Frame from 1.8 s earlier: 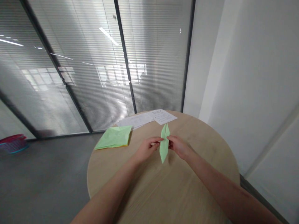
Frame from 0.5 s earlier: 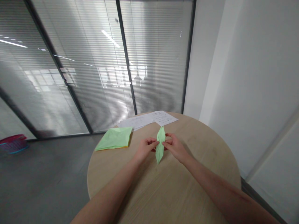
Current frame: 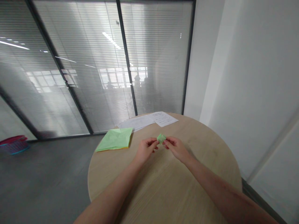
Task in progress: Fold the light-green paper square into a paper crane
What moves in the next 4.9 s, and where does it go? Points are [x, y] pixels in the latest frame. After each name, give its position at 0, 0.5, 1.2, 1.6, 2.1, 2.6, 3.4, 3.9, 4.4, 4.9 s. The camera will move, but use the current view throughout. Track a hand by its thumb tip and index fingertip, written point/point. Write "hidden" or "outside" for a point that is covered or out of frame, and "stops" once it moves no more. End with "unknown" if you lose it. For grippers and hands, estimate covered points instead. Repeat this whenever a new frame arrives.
light-green origami crane: [161, 138] [161, 138] [161, 140] [160, 142] [159, 143] [162, 138] [166, 141] [167, 142] [163, 139] [161, 138]
right hand: [164, 141]/[161, 143] [162, 143]/[163, 144] [162, 144]/[162, 145] [160, 145]/[162, 148] [160, 145]/[162, 150] [164, 141]/[163, 139] [160, 147]/[160, 144] [161, 147]/[161, 144] [161, 147]/[160, 145] [161, 146]/[164, 143]

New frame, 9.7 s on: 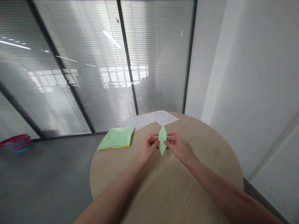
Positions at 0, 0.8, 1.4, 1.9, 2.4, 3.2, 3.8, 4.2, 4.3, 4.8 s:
light-green origami crane: [163, 140] [164, 142] [161, 141] [163, 142] [162, 147] [161, 153] [162, 151] [162, 152] stops
left hand: [161, 142]/[159, 137] [160, 140]/[158, 139] [161, 141]/[156, 136] [162, 142]/[160, 145] [162, 143]/[162, 145] [155, 137]/[154, 140] [162, 141]/[161, 144] [157, 139]/[158, 139] [158, 140]/[158, 139] [158, 142]/[157, 141]
right hand: [164, 142]/[167, 137] [167, 144]/[163, 144] [162, 143]/[162, 140] [162, 144]/[163, 146] [161, 148]/[160, 150] [160, 156]/[162, 159] [160, 153]/[161, 155] stops

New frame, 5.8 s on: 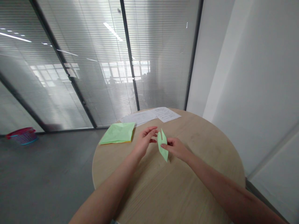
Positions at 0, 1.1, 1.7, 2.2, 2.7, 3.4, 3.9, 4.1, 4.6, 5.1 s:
light-green origami crane: [163, 145] [163, 145] [166, 140] [166, 141] [163, 137] [164, 137] stops
left hand: [155, 131]/[157, 129] [158, 135]/[158, 138] [160, 137]/[159, 141] [165, 144]/[162, 147] [161, 138]/[159, 140] [159, 135]/[158, 135] [160, 137]/[158, 140] stops
right hand: [161, 146]/[162, 148] [162, 146]/[161, 148] [164, 140]/[165, 139] [164, 140]/[165, 139] [167, 138]/[164, 137] [168, 136]/[169, 138] [171, 133]/[170, 136] [171, 132]/[171, 135] stops

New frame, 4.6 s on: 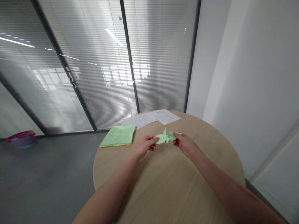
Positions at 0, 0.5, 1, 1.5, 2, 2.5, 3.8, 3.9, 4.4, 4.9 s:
light-green origami crane: [165, 138] [165, 137] [165, 137] [160, 130] [165, 140] [164, 145] [164, 143] [163, 143] [165, 144] [168, 142]
left hand: [160, 139]/[157, 143] [160, 139]/[157, 143] [160, 139]/[157, 142] [156, 134]/[154, 138] [161, 138]/[159, 141] [163, 141]/[161, 142] [161, 139]/[159, 140] [161, 139]/[159, 140] [163, 141]/[161, 141] [166, 143]/[163, 145]
right hand: [172, 133]/[173, 137] [173, 133]/[173, 136] [173, 133]/[174, 136] [171, 135]/[171, 134] [169, 136]/[170, 138] [167, 140]/[168, 142] [166, 141]/[167, 143] [166, 141]/[167, 143] [170, 135]/[168, 139] [169, 139]/[168, 140]

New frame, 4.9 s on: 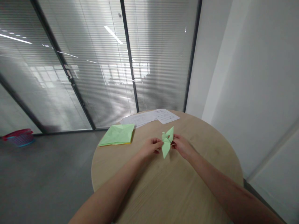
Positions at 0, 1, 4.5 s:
light-green origami crane: [167, 141] [166, 143] [182, 120]
left hand: [165, 142]/[162, 144] [167, 147]/[162, 151] [163, 152]/[165, 147]
right hand: [168, 138]/[168, 139] [167, 138]/[166, 139] [192, 124]/[189, 122]

